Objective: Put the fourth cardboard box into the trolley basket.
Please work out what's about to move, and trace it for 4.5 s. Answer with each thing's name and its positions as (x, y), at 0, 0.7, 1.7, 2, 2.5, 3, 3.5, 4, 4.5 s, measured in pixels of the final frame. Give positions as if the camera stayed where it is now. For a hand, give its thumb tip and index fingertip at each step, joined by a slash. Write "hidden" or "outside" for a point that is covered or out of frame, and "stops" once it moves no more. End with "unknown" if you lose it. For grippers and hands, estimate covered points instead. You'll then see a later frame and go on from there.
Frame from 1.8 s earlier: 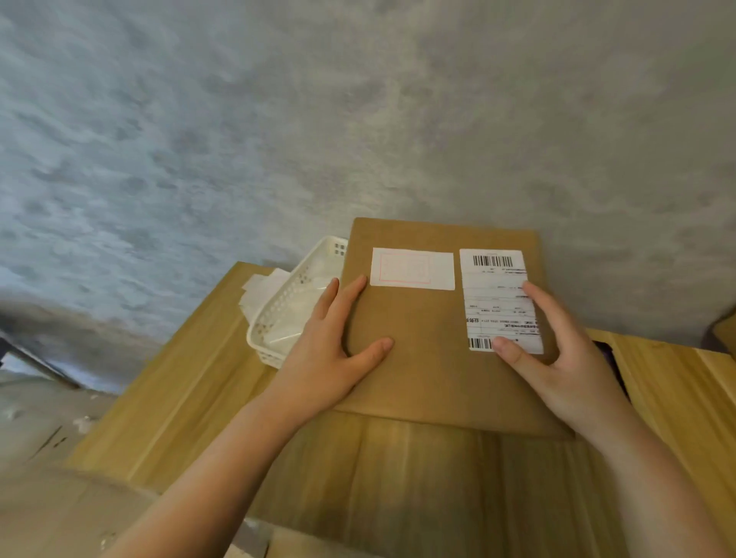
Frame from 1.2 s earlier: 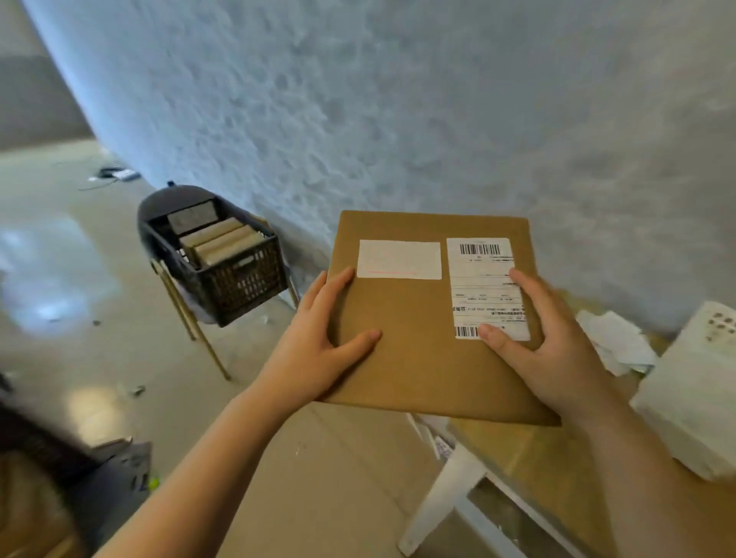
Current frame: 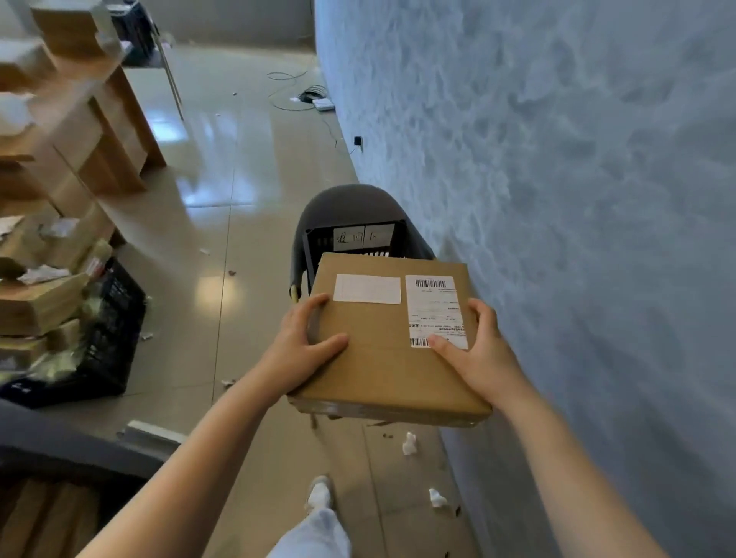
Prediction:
cardboard box with two white labels: (391, 339) (374, 230) (365, 261) (366, 260) (365, 240) (363, 242) (369, 260) (370, 262) (363, 245)
left hand: (348, 334)/(328, 292) (322, 203)/(327, 221) (346, 260)/(320, 259) (347, 263)/(338, 251) (351, 265)/(346, 248) (341, 263)/(339, 241) (349, 266)/(348, 247) (353, 277)/(344, 254) (352, 263)/(348, 244)
right hand: (428, 334)/(468, 296) (417, 198)/(409, 215) (378, 256)/(393, 251) (378, 256)/(380, 249) (392, 254)/(396, 242) (389, 255)/(393, 241) (387, 267)/(385, 253) (393, 267)/(393, 251) (402, 262)/(406, 245)

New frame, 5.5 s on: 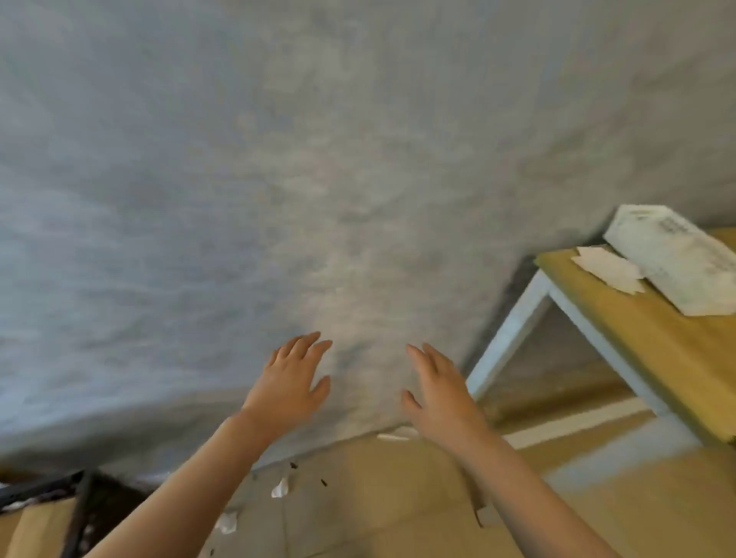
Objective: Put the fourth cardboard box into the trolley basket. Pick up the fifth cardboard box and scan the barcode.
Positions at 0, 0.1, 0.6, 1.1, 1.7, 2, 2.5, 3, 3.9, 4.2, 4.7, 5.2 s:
cardboard box with shipping label and torn sticker: hidden hidden outside outside outside outside outside outside outside (722, 263) outside outside
left hand: (329, 375)/(327, 342) (384, 361)/(380, 330) outside outside outside outside outside outside outside outside outside outside
right hand: (401, 386)/(409, 342) (458, 379)/(465, 336) outside outside outside outside outside outside outside outside outside outside

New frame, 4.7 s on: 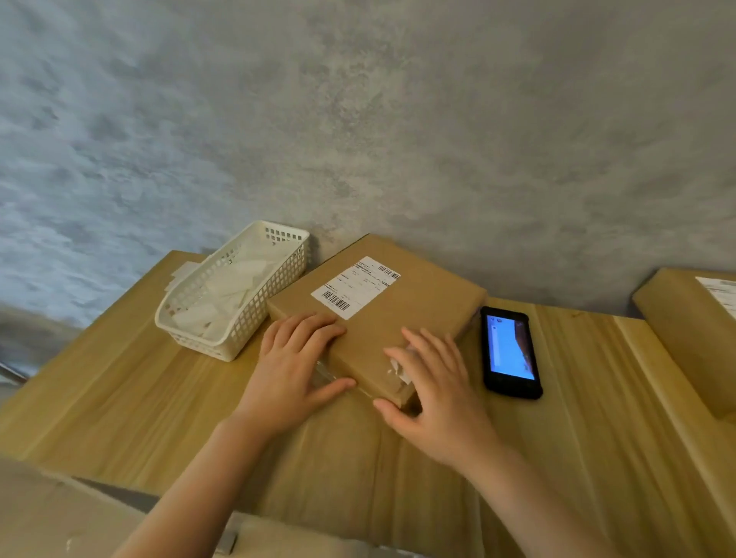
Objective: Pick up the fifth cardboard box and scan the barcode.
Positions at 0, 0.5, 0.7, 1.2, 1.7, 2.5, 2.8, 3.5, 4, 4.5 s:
cardboard box with shipping label and torn sticker: (377, 314) (392, 305) (399, 304) stops
black handheld barcode scanner: (511, 352) (511, 352) (511, 352) (505, 347) (518, 344) (471, 327) (458, 328) (461, 341) (529, 323) (520, 340)
left hand: (356, 378)/(341, 330) (390, 363)/(390, 326) (386, 357)/(391, 322) (357, 319)/(348, 292) (356, 323)/(348, 292) (360, 324)/(324, 281) (363, 334)/(321, 281) (362, 335)/(321, 283) (361, 336)/(329, 286) (360, 337)/(334, 290)
right hand: (377, 400)/(383, 349) (456, 360)/(444, 318) (493, 350)/(489, 312) (477, 366)/(527, 330) (497, 366)/(535, 319) (460, 365)/(479, 316) (450, 350)/(463, 282) (456, 358)/(454, 300) (501, 341)/(547, 309) (493, 359)/(543, 325)

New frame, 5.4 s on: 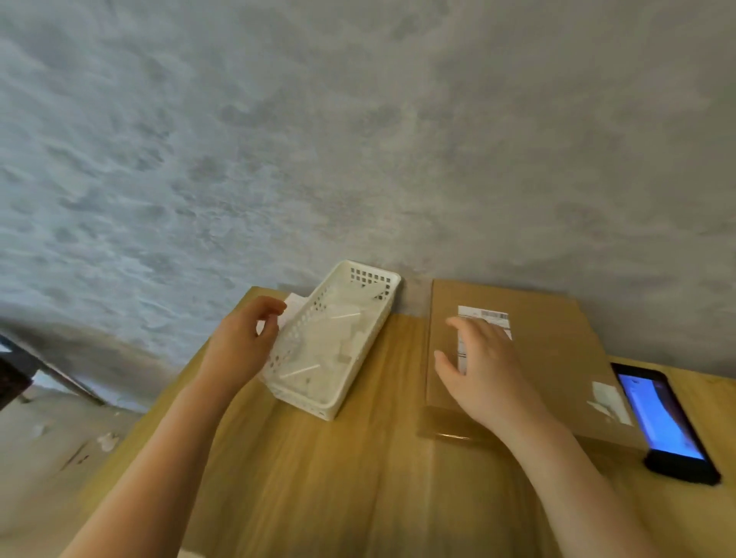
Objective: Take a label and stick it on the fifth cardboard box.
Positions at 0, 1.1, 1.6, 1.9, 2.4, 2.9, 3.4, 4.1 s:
white sticker label with red outline: hidden (279, 314) (269, 306) (270, 303) (274, 274) (257, 268) (228, 257) (306, 279)
spare white sticker label: hidden hidden (285, 319) (285, 319) (286, 307) (289, 295) (261, 294) (279, 320)
left hand: (273, 317)/(285, 309) (270, 319)/(253, 316) (254, 308)/(249, 309) (251, 303)/(248, 310) (252, 275)/(257, 278) (235, 278)/(241, 282) (207, 266)/(210, 272) (282, 283)/(278, 291)
right hand: (436, 348)/(446, 314) (421, 367)/(429, 342) (420, 364)/(429, 341) (418, 362)/(428, 339) (401, 333)/(410, 312) (298, 270)/(297, 270) (280, 278)/(272, 284) (316, 298)/(312, 305)

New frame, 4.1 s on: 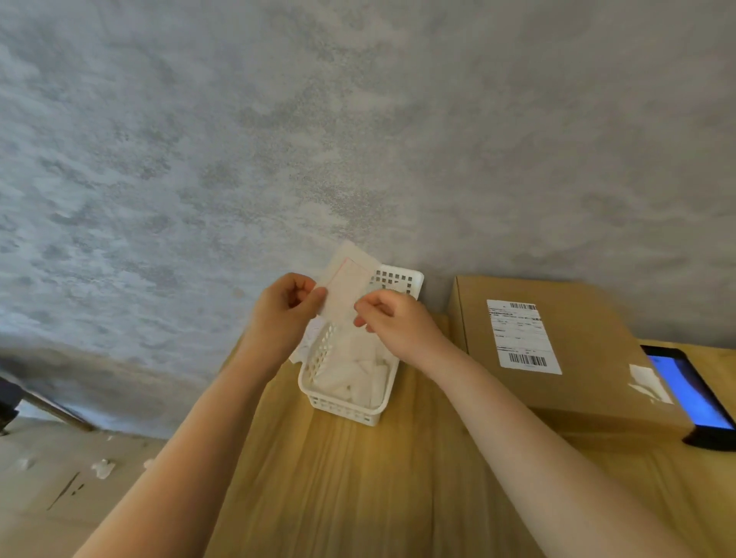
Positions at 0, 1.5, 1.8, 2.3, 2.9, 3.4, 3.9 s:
white sticker label with red outline: (346, 283) (526, 383) (532, 373) (514, 374) (525, 340) (540, 336) (552, 329)
translucent label backing paper: hidden hidden hidden hidden (444, 330) (340, 343) hidden
left hand: (322, 289)/(319, 297) (498, 349)/(503, 361) (512, 354)/(513, 356) (510, 361)/(523, 364) (408, 331)/(413, 340) (339, 343)/(329, 351) (378, 310)/(377, 324)
right hand: (358, 302)/(354, 309) (532, 383)/(521, 358) (534, 363)/(538, 363) (524, 370)/(521, 371) (563, 349)/(558, 357) (570, 343)/(562, 347) (584, 336)/(578, 342)

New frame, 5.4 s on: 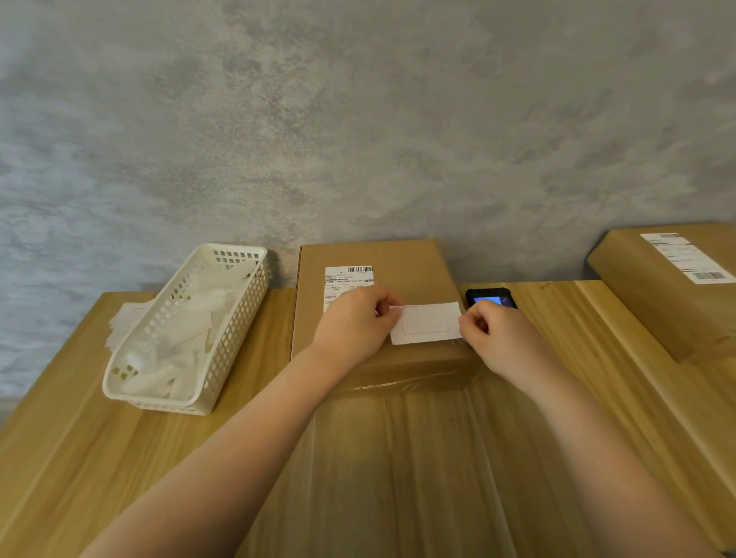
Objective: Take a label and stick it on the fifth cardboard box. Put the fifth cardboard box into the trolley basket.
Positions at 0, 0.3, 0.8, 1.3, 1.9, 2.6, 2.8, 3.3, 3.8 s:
cardboard box with shipping label and torn sticker: (383, 314) (383, 314) (383, 314) (383, 314) (382, 314) (157, 341) outside outside outside
white sticker label with red outline: (425, 323) (428, 327) (428, 328) (429, 328) (429, 328) (259, 362) outside outside outside
left hand: (395, 304)/(399, 305) (398, 308)/(396, 297) (401, 318)/(404, 315) (386, 344)/(383, 303) (340, 342)/(313, 299) (95, 473)/outside outside unknown
right hand: (462, 316)/(469, 334) (462, 322)/(469, 334) (464, 328)/(449, 312) (461, 333)/(466, 300) (434, 332)/(443, 291) (274, 362)/(271, 282) (13, 463)/(6, 354) outside outside

